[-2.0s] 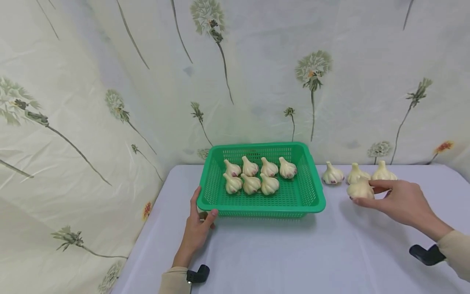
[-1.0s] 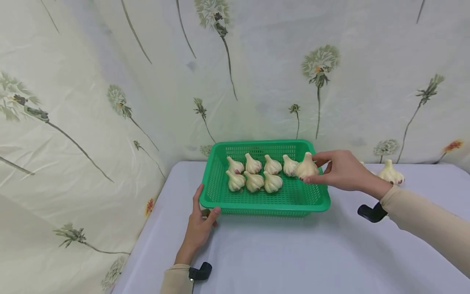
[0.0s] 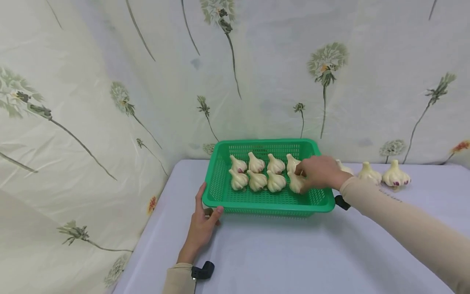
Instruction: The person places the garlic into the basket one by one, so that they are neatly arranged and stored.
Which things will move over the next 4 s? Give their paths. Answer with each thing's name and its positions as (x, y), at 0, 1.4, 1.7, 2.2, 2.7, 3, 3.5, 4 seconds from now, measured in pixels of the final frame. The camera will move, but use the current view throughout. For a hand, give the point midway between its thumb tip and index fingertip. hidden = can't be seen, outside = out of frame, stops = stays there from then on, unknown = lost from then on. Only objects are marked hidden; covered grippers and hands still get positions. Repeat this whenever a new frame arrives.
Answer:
right hand: (305, 183) (302, 175) (331, 166) (372, 176) (363, 178) (350, 172) (341, 173) (344, 165)

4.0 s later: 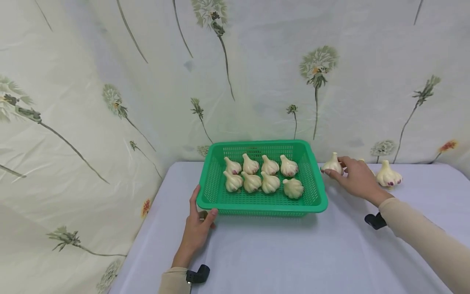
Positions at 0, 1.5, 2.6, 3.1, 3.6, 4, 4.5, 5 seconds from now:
white garlic bulb: (333, 166) (287, 150) (242, 188) (244, 197) stops
right hand: (337, 165) (293, 148) (251, 188) (252, 196) (255, 198) (253, 185) (288, 160) (351, 151)

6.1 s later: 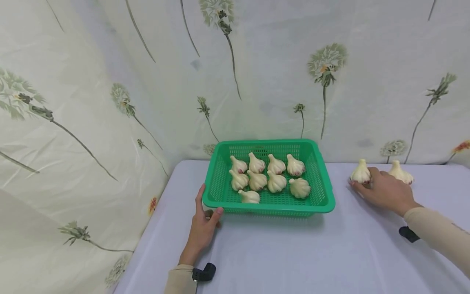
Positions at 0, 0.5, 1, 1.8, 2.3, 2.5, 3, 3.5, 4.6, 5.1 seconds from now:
white garlic bulb: (361, 173) (361, 174) (362, 175) (349, 164) (323, 166) (318, 166) (303, 167) (279, 182) (275, 195) (273, 196)
right hand: (365, 178) (364, 178) (364, 176) (354, 164) (331, 165) (325, 166) (309, 168) (289, 183) (285, 195) (282, 195)

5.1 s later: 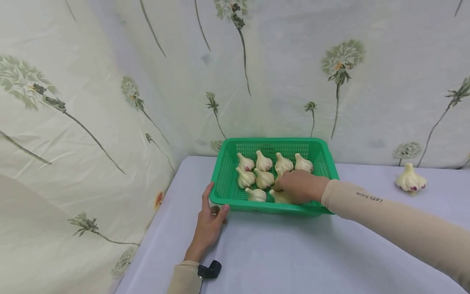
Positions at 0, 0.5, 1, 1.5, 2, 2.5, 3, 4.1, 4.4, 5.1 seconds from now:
white garlic bulb: (410, 180) (410, 180) (410, 180) (410, 180) (410, 180) (406, 179) (408, 181) (407, 182) (406, 182) (395, 166)
right hand: (290, 195) (283, 195) (303, 181) (386, 153) (415, 169) (409, 178) (413, 180) (410, 183) (410, 182) (399, 167)

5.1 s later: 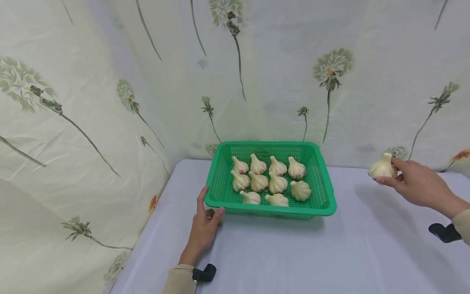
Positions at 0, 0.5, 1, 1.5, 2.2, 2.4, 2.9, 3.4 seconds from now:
white garlic bulb: (383, 168) (349, 166) (324, 166) (301, 178) (299, 199) stops
right hand: (386, 170) (354, 172) (329, 169) (309, 181) (310, 201) (309, 199) (307, 200) (303, 193)

